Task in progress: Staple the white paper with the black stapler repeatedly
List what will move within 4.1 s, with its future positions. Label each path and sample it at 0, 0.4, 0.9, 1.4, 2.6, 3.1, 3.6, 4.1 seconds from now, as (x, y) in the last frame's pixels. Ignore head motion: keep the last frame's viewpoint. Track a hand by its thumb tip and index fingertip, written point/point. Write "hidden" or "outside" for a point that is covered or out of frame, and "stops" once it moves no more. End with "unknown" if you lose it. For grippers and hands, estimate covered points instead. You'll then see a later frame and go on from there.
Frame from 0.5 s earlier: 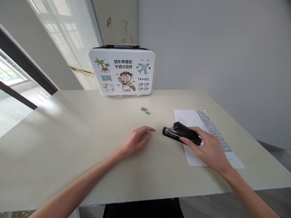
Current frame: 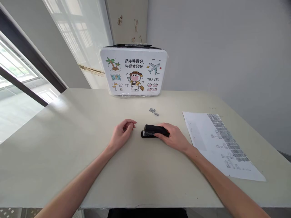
black stapler with orange button: (155, 131) (155, 131) (155, 131) (152, 134) (158, 128) (144, 115) (139, 113) (139, 113)
left hand: (133, 124)/(136, 125) (132, 124)/(135, 124) (130, 121)/(132, 122) (128, 122)/(138, 122) (144, 137)/(148, 131) (129, 121)/(127, 128) (128, 121)/(137, 122) (138, 125)/(138, 130)
right hand: (155, 133)/(155, 131) (169, 123)/(163, 126) (161, 128)/(159, 129) (163, 137)/(153, 138) (160, 132)/(160, 128) (143, 118)/(147, 115) (135, 125)/(135, 120) (190, 125)/(190, 124)

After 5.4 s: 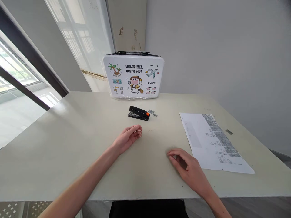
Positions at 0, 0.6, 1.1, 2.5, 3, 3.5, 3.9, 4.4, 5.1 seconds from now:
white printed paper: (210, 140) (210, 140) (210, 140) (148, 164) (145, 162) (136, 153) (130, 146) (133, 144) (133, 144)
black stapler with orange button: (139, 113) (139, 113) (139, 113) (139, 113) (139, 114) (162, 123) (183, 142) stops
left hand: (139, 125)/(140, 130) (139, 127)/(139, 129) (139, 126)/(139, 129) (144, 137)/(146, 133) (144, 138)/(146, 132) (137, 131)/(139, 129) (133, 126)/(135, 123) (172, 145)/(172, 141) (155, 119)/(156, 117)
right hand: (172, 158)/(169, 159) (171, 158)/(168, 159) (204, 140)/(200, 136) (145, 168)/(147, 146) (144, 117)/(143, 109) (165, 125)/(167, 120) (189, 143)/(184, 138) (196, 135)/(188, 134) (186, 144)/(185, 139)

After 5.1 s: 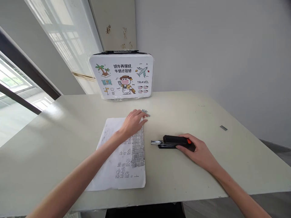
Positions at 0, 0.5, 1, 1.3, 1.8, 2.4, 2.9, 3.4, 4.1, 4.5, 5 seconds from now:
white printed paper: (121, 150) (121, 150) (121, 150) (121, 150) (121, 150) (121, 150) (121, 150) (121, 150) (121, 150) (122, 150) (116, 165)
black stapler with orange button: (176, 142) (175, 142) (176, 143) (176, 142) (176, 142) (176, 142) (176, 142) (176, 142) (171, 144) (170, 148) (167, 163)
silver staple strip: (148, 115) (151, 122) (154, 130) (154, 138) (156, 140) (156, 142) (156, 142) (156, 144) hidden hidden hidden
left hand: (147, 120)/(148, 118) (151, 121)/(150, 124) (153, 131)/(157, 131) (153, 136)/(157, 138) (154, 139)/(159, 139) (156, 143)/(156, 142) (157, 144)/(156, 141) (153, 146)/(154, 144) (164, 148)/(160, 142) (129, 165)/(134, 151) (124, 209)/(138, 189)
right hand: (178, 145)/(178, 140) (178, 145)/(178, 140) (178, 145)/(178, 139) (178, 145)/(178, 140) (178, 145)/(178, 140) (179, 145)/(178, 139) (178, 145)/(178, 139) (179, 144)/(176, 137) (179, 136)/(173, 135) (171, 147)/(170, 144) (169, 164)/(168, 159)

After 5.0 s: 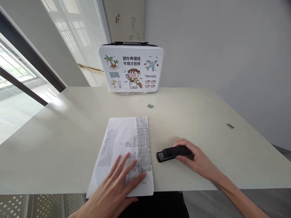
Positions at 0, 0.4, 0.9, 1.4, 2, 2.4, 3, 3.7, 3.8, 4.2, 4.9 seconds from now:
white printed paper: (125, 153) (131, 148) (133, 146) (133, 145) (132, 146) (133, 146) (130, 146) (130, 148) (132, 150) (170, 151) (191, 130)
black stapler with orange button: (175, 154) (175, 153) (174, 155) (173, 155) (173, 154) (176, 153) (172, 155) (191, 151) (197, 152) (211, 149) (190, 136)
left hand: (131, 192)/(146, 175) (124, 180)/(157, 169) (132, 178)/(165, 168) (139, 176)/(166, 168) (140, 176)/(166, 168) (141, 176)/(165, 167) (140, 176)/(163, 168) (118, 165)/(123, 145) (117, 171)/(124, 149) (159, 176)/(162, 151) (163, 133)/(165, 123)
right hand: (176, 154)/(174, 151) (179, 148)/(172, 148) (168, 139)/(163, 142) (161, 140)/(156, 139) (159, 142)/(156, 137) (159, 143)/(154, 135) (163, 141)/(157, 133) (194, 156)/(192, 149) (199, 156)/(199, 149) (213, 155)/(216, 147) (191, 139)/(192, 133)

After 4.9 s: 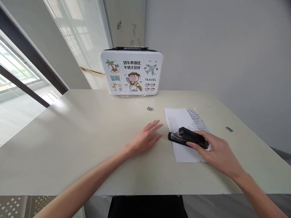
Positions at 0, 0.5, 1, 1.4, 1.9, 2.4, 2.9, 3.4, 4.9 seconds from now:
black stapler with orange button: (189, 139) (150, 127) (150, 128) (150, 127) (146, 127) (147, 126) (151, 124) (151, 124) (136, 111)
left hand: (162, 136)/(165, 126) (131, 119)/(135, 120) (130, 119)/(133, 121) (125, 117)/(127, 120) (124, 116)/(133, 119) (125, 119)/(129, 119) (132, 123)/(133, 115) (134, 125)/(135, 116) (130, 118)/(138, 121)
right hand: (189, 142)/(191, 137) (149, 129)/(150, 127) (161, 120)/(156, 124) (159, 121)/(155, 126) (155, 131)/(147, 130) (157, 130)/(148, 131) (157, 128)/(152, 125) (155, 127)/(153, 124) (201, 121)/(200, 121)

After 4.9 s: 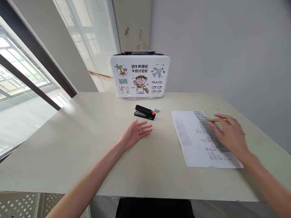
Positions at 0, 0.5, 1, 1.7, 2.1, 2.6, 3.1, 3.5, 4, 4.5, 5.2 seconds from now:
white printed paper: (201, 137) (201, 137) (201, 137) (201, 137) (201, 137) (201, 137) (198, 144) (161, 159) (136, 155) stops
left hand: (139, 119)/(147, 123) (140, 121)/(146, 124) (143, 124)/(139, 129) (143, 125)/(141, 128) (143, 125)/(141, 129) (143, 125)/(141, 129) (143, 124)/(141, 129) (148, 137)/(149, 128) (133, 132)/(134, 122) (133, 132)/(133, 122) (128, 122)/(128, 117)
right hand: (211, 123)/(210, 123) (229, 131)/(229, 128) (166, 143)/(167, 148) (167, 145)/(167, 148) (168, 143)/(169, 148) (210, 131)/(207, 121) (206, 142)/(201, 128) (170, 155)/(169, 137) (165, 130)/(162, 127) (178, 116)/(175, 119) (177, 116)/(174, 120)

